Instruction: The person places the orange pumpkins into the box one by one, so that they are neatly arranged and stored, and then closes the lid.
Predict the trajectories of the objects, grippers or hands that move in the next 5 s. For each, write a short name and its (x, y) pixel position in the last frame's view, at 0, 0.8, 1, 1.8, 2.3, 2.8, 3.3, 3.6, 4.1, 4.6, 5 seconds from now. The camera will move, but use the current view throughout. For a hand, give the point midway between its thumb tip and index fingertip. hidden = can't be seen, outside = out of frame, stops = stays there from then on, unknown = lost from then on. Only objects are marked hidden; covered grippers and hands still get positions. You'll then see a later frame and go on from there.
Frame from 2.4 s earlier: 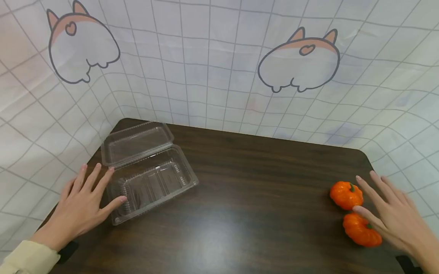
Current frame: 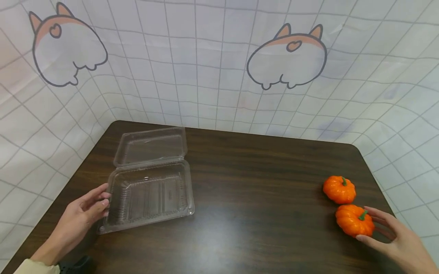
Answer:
clear plastic clamshell box: (151, 180) (171, 180) (176, 181) (192, 180) (203, 179) (210, 179) (220, 178) (224, 178) (230, 177) (235, 177) (236, 177)
small orange pumpkin: (355, 221) (343, 210) (336, 206) (304, 190) (290, 180) (272, 174) (260, 169) (250, 172) (239, 176) (233, 182) (231, 186)
left hand: (113, 190) (134, 188) (138, 188) (156, 184) (166, 183) (174, 183) (183, 181) (188, 180) (195, 180) (198, 179) (199, 180)
right hand: (353, 217) (343, 208) (337, 205) (306, 189) (293, 180) (277, 174) (264, 170) (256, 172) (243, 176) (237, 181) (235, 185)

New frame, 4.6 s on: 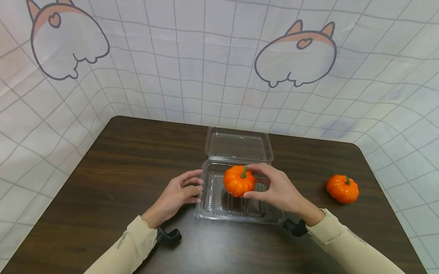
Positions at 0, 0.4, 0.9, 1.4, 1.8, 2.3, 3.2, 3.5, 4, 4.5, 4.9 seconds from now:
small orange pumpkin: (239, 181) (237, 185) (233, 189) (231, 191) stops
right hand: (243, 180) (240, 184) (236, 187) (232, 189) (232, 190) (230, 190) (254, 184) (269, 178) (294, 170) (321, 168) (335, 172)

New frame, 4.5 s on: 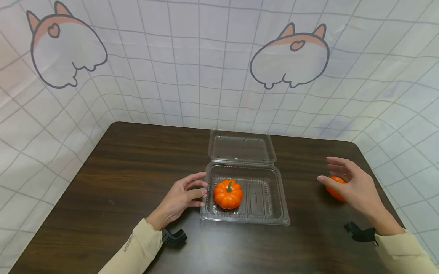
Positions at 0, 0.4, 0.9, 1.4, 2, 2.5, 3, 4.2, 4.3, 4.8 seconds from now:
small orange pumpkin: (337, 188) (337, 188) (337, 188) (337, 188) (341, 185) (342, 185) (342, 184) (313, 177) (310, 176) (294, 174)
right hand: (319, 167) (333, 170) (340, 174) (342, 180) (340, 183) (341, 183) (341, 181) (317, 173) (315, 173) (298, 172)

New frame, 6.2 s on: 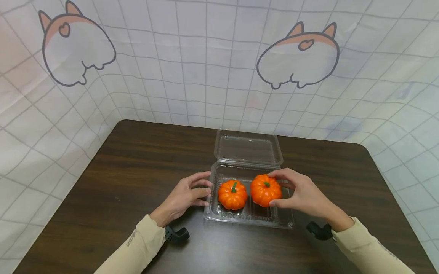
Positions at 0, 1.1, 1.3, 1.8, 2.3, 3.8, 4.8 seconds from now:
right hand: (267, 188) (259, 192) (258, 193) (259, 193) (261, 191) (283, 162) (285, 147)

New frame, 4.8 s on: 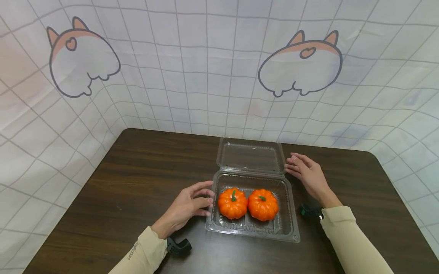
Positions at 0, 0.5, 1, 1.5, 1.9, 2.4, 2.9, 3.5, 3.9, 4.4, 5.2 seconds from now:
right hand: (289, 154) (284, 152) (281, 153) (281, 150) (283, 146) (287, 140) (294, 136) (297, 135) (296, 139) unknown

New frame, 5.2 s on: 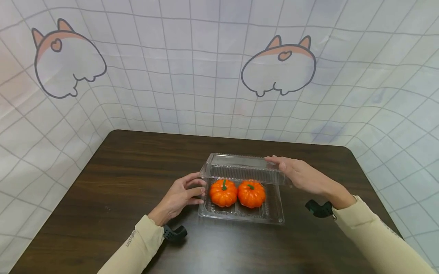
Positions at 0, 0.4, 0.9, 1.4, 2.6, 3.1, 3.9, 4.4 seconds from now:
left hand: (204, 180) (205, 180) (206, 180) (205, 182) (207, 209) (207, 213) stops
right hand: (267, 161) (266, 167) (265, 174) (262, 181) (260, 188) (260, 190) (261, 192) (271, 189)

